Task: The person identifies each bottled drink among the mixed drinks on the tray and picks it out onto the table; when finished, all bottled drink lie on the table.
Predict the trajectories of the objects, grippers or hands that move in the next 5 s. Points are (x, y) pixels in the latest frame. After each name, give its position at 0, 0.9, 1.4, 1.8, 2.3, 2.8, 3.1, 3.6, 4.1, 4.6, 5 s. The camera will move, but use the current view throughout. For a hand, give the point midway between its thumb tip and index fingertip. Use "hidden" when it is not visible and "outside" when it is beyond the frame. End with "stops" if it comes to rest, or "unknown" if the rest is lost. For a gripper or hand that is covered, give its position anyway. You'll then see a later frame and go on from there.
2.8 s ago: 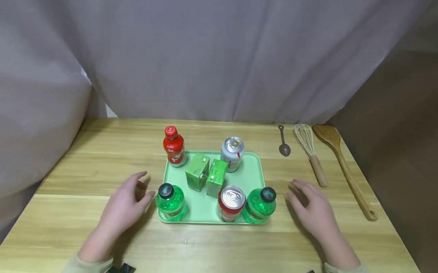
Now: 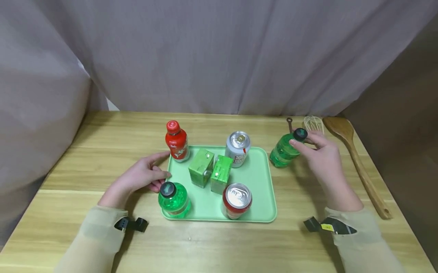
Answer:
green soda bottle with black cap: (174, 199) (174, 199) (174, 199) (174, 199) (174, 199) (176, 199) (173, 206) (174, 201) (175, 199) (177, 200) (187, 222)
right hand: (299, 136) (298, 136) (308, 131) (263, 162) (179, 191) (173, 196) (171, 205) (173, 200) (175, 195) (174, 197) (187, 221)

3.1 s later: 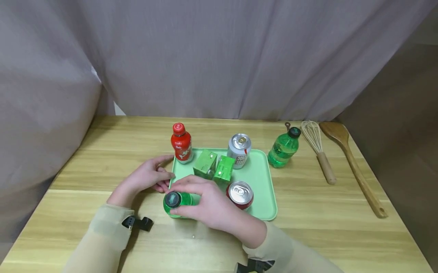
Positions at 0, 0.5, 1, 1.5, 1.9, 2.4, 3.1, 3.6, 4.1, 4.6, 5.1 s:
green soda bottle with black cap: (178, 203) (179, 199) (180, 197) (182, 198) (192, 217) (259, 231) (292, 175) (288, 172) stops
right hand: (178, 200) (179, 196) (181, 192) (181, 193) (193, 213) (269, 221) (305, 163) (300, 160) (296, 163) stops

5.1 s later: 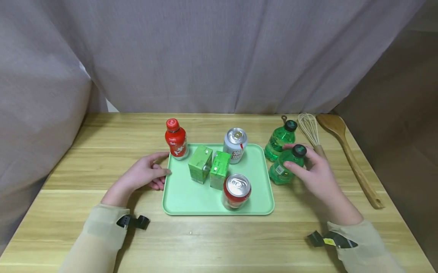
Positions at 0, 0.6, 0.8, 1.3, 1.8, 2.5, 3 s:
right hand: (292, 155) (293, 153) (303, 149) (256, 135) (207, 143) (199, 145) (182, 132)

